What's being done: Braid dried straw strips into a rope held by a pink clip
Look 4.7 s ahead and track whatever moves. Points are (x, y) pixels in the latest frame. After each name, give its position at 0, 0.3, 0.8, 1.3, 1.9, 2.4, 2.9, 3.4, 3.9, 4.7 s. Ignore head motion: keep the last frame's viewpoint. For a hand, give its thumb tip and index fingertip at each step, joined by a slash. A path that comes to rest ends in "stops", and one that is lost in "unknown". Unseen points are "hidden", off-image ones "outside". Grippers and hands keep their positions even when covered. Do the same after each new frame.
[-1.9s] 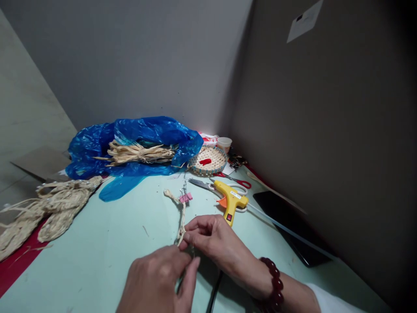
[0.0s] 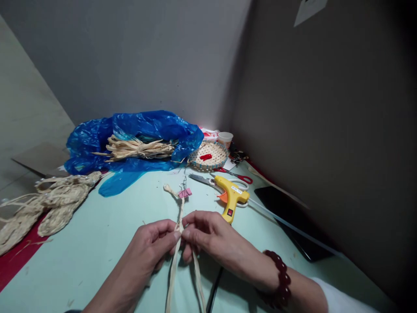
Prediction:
left hand: (187, 228)/(183, 244) (186, 233)/(183, 246) (181, 250)/(183, 261) (192, 262)/(192, 273) (190, 231)/(186, 238) (183, 227)/(181, 245) (188, 236)/(184, 247) (186, 230)/(182, 246) (189, 231)/(185, 248) (194, 266)/(196, 283)
right hand: (181, 232)/(178, 236) (181, 232)/(184, 246) (185, 232)/(183, 250) (187, 239)/(183, 254) (186, 237)/(181, 251) (189, 238)/(188, 237) (190, 237)/(195, 253) (175, 273)/(178, 271) (181, 235)/(181, 247) (182, 236)/(182, 247)

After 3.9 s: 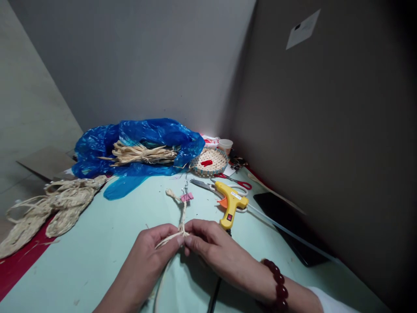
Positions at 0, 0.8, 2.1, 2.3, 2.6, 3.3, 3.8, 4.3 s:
left hand: (190, 234)/(186, 250) (195, 268)/(196, 284) (189, 237)/(184, 245) (189, 238)/(184, 243) (191, 241)/(185, 240) (184, 242)/(182, 255) (184, 243)/(182, 264) (190, 241)/(183, 256)
right hand: (183, 237)/(182, 249) (184, 238)/(183, 249) (180, 274)/(178, 272) (181, 264)/(180, 264) (179, 245)/(181, 238) (189, 238)/(188, 246) (187, 240)/(190, 240) (190, 245)/(188, 253)

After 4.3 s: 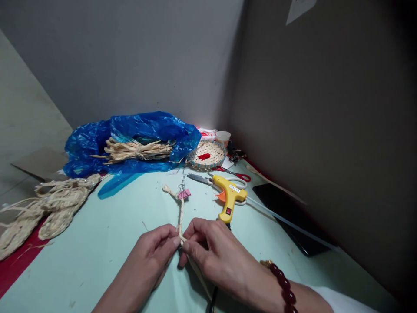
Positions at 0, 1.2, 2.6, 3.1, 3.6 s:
braided straw rope: (180, 230) (176, 236) (159, 224) (151, 219) (143, 212)
pink binder clip: (184, 194) (180, 194) (183, 184) (182, 185) (181, 187)
left hand: (187, 237)/(180, 253) (183, 238)/(176, 257) (163, 226)/(158, 243) (149, 224)/(147, 237) (146, 208)/(143, 218)
right hand: (187, 242)/(185, 250) (185, 186)/(188, 190) (180, 162)/(182, 161) (175, 171)/(178, 170) (177, 179)/(180, 175)

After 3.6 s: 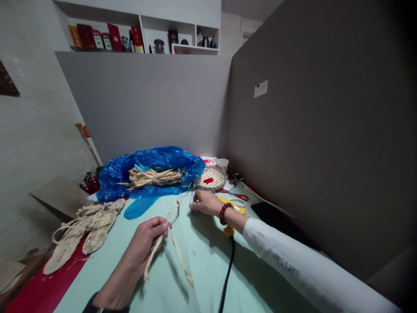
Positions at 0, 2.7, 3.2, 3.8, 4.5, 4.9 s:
braided straw rope: (169, 225) (198, 224) (200, 225) (200, 231) (186, 216) (185, 215)
pink binder clip: (192, 207) hidden (202, 206) (202, 206) (196, 211) (193, 209)
right hand: (190, 200)/(191, 197) (200, 204)/(204, 211) (209, 193)/(212, 199) (214, 186)/(219, 194) (194, 203)/(198, 205) (192, 204)/(194, 204)

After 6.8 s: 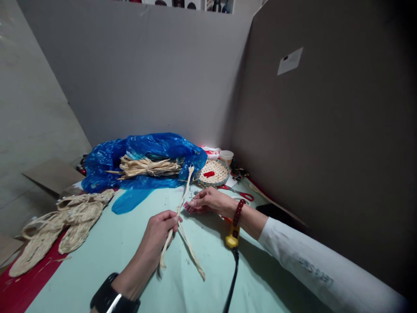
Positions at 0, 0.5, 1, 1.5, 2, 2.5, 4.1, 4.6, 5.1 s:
left hand: (182, 216)/(180, 222) (182, 218)/(181, 217) (179, 216)/(180, 211) (181, 220)/(183, 215) (178, 221)/(182, 210) (179, 221)/(185, 214) (180, 220)/(187, 219) (183, 222)/(186, 225) (183, 224)/(187, 226)

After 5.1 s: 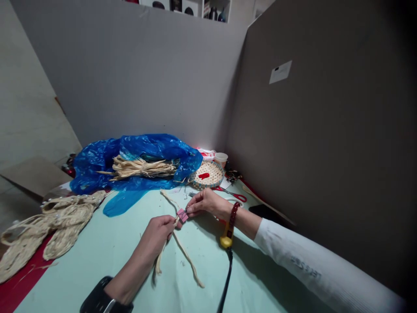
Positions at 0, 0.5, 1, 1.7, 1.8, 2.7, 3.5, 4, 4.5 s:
right hand: (183, 213)/(187, 211) (186, 200)/(190, 206) (190, 200)/(194, 202) (196, 198)/(196, 199) (193, 195)/(192, 198) (183, 193)/(185, 190) (188, 201)/(189, 195) (181, 198)/(183, 193) (178, 191)/(179, 187)

